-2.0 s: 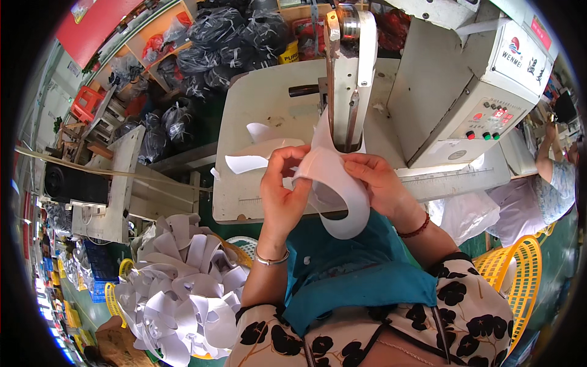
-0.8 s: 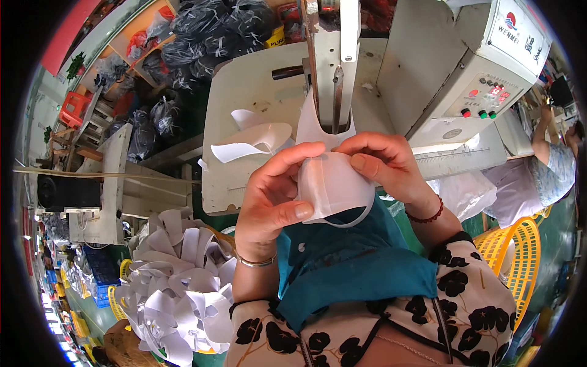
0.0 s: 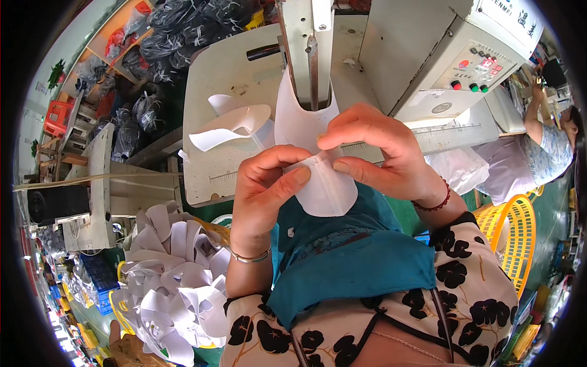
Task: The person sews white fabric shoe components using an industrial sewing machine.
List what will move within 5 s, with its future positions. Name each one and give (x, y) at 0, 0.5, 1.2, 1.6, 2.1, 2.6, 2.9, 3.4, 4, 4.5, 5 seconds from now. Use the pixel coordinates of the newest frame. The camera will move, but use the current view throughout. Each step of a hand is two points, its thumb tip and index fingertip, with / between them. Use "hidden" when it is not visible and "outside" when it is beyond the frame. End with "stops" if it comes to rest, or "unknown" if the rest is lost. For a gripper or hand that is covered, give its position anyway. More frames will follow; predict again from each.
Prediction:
white fabric shoe upper: (326, 186) (334, 189) (336, 181) (334, 182) (329, 171) (329, 166) (302, 155) (344, 149) outside outside (304, 1)
left hand: (306, 173)/(311, 157) (314, 177)/(317, 164) (318, 174)/(320, 163) (321, 175)/(323, 162) (312, 162)/(315, 154) (315, 158)/(319, 147) (281, 139)/(286, 129) (314, 135)/(320, 120) outside outside outside
right hand: (342, 166)/(326, 147) (343, 167)/(305, 138) (342, 159)/(310, 120) (348, 167)/(320, 134) (371, 178)/(348, 137) (362, 190)/(358, 175) (433, 249)/(428, 250) (350, 141)/(353, 124) outside outside outside

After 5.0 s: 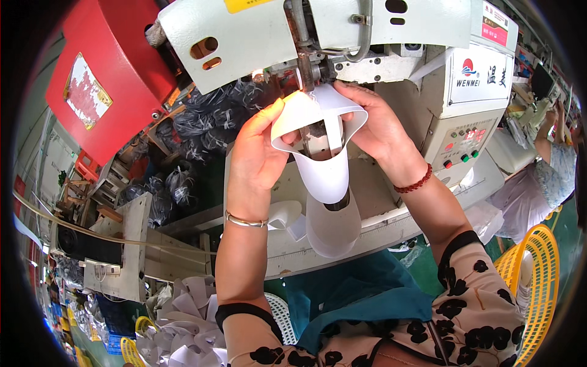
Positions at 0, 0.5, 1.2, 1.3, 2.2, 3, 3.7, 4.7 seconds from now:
white fabric shoe upper: (321, 138) (321, 141) (324, 169) (325, 173) (332, 179) (344, 202) (333, 227) (333, 227)
white fabric shoe upper: (283, 213) (283, 213) (283, 213) (283, 213) (283, 213) (283, 213) (262, 229) (330, 231)
left hand: (273, 101)/(293, 98) (272, 104)/(292, 101) (280, 107)/(291, 110) (282, 112)/(291, 113) (297, 165)/(308, 163) (317, 158)/(319, 150) (261, 243)/(263, 234) (256, 200)/(252, 191)
right hand: (341, 85)/(328, 88) (339, 85)/(329, 89) (333, 96)/(320, 101) (331, 101)/(317, 108) (327, 123)/(317, 128) (347, 150)/(346, 140) (308, 247)/(294, 238) (366, 208)/(342, 198)

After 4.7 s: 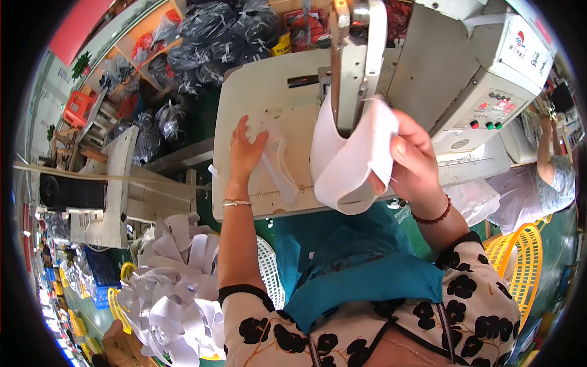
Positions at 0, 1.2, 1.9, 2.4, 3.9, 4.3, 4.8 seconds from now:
white fabric shoe upper: (360, 161) (346, 65) (347, 64) (349, 86) (348, 168) stops
white fabric shoe upper: (279, 167) (279, 167) (279, 167) (279, 167) (279, 167) (289, 158) (331, 137)
left hand: (257, 127)/(253, 118) (317, 5)/(335, 8) (309, 1)/(332, 8) (311, 6)/(320, 16) (276, 114)/(270, 110) (285, 138)/(283, 142) (297, 166)/(313, 178)
right hand: (404, 142)/(375, 125) (403, 11)/(381, 12) (396, 11)/(388, 22) (391, 18)/(372, 21) (382, 111)/(381, 103) (360, 167)/(354, 157) (316, 211)/(308, 206)

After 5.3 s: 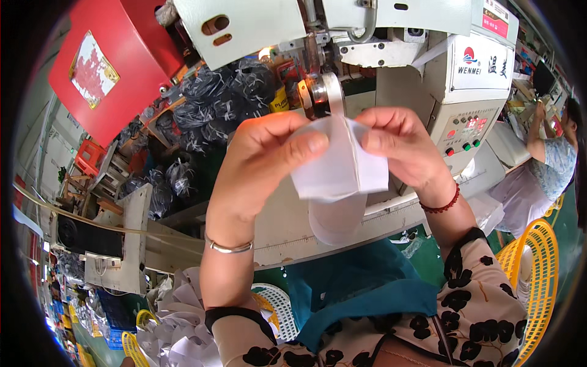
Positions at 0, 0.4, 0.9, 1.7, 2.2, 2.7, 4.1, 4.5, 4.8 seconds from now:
white fabric shoe upper: (338, 161) (327, 116) (324, 122) (325, 128) (330, 155) (332, 162) (342, 172) (337, 191) (337, 191)
left hand: (319, 138)/(321, 144) (290, 89)/(299, 95) (281, 78)/(302, 81) (280, 78)/(299, 80) (285, 91)/(298, 93) (283, 134)/(295, 126) (320, 139)/(324, 134) (249, 228)/(240, 218) (179, 326)/(165, 319)
right hand: (364, 126)/(353, 127) (350, 71)/(340, 81) (347, 67)/(336, 75) (346, 71)/(332, 76) (344, 82)/(332, 90) (360, 128)/(349, 120) (371, 167)/(369, 154) (368, 220)/(364, 216) (325, 257)/(320, 259)

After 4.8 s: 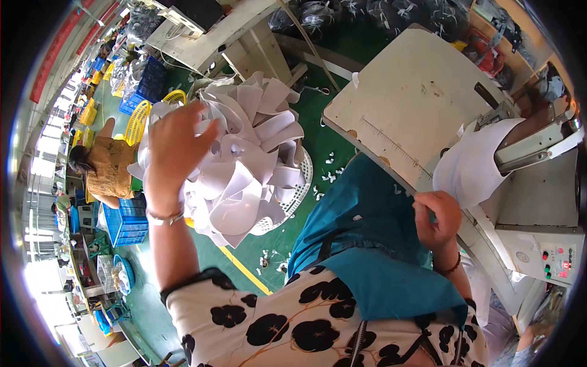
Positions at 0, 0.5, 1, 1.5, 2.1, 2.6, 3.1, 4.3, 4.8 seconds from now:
white fabric shoe upper: hidden hidden (267, 124) (412, 113) (454, 183) (482, 191) (492, 243) (494, 231) (512, 203)
white fabric shoe upper: hidden hidden (220, 129) (390, 100) (467, 89) (427, 170) (429, 222) (426, 221) (458, 203)
white fabric shoe upper: hidden hidden (239, 213) (525, 162) (424, 102) (473, 117) stops
left hand: (214, 122)/(205, 105) (153, 162)/(156, 159) (197, 155)/(182, 119) (372, 87)/(400, 77) (365, 58)/(376, 58) (401, 80)/(404, 65) (449, 146)/(450, 149) (501, 182)/(488, 179) (519, 181)/(512, 170)
right hand: (423, 200)/(422, 197) (353, 191)/(344, 185) (305, 166)/(286, 141) (452, 199)/(465, 189) (454, 217)/(466, 212) (513, 196)/(512, 177) (530, 226)/(530, 205) (532, 212)/(522, 185) (537, 207)/(527, 180)

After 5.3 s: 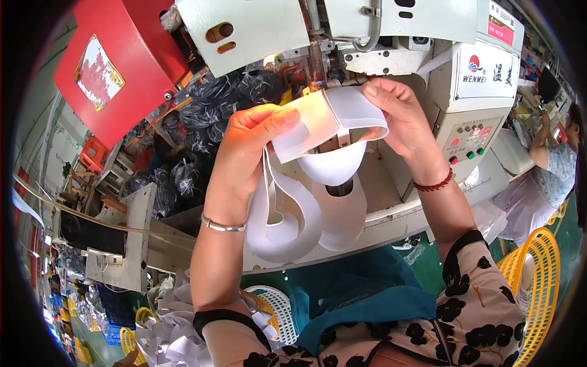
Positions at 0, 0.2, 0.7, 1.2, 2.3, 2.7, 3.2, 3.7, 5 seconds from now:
white fabric shoe upper: (330, 131) (330, 126) (329, 124) (328, 129) (335, 159) (339, 182) (337, 206) stops
white fabric shoe upper: (283, 216) (289, 208) (293, 206) (294, 207) (297, 219) (296, 234) (293, 257) (304, 224) (328, 129)
left hand: (293, 114)/(300, 119) (289, 108)/(295, 112) (285, 100)/(292, 102) (281, 99)/(290, 108) (281, 112)/(293, 115) (302, 144)/(313, 141) (296, 178)/(298, 169) (255, 176)/(290, 171) (282, 96)/(290, 101)
right hand: (373, 87)/(360, 95) (364, 83)/(355, 89) (362, 79)/(351, 85) (359, 77)/(344, 81) (350, 104)/(341, 112) (348, 124)/(339, 132) (364, 163)/(365, 157) (321, 222)/(313, 216) (362, 76)/(352, 84)

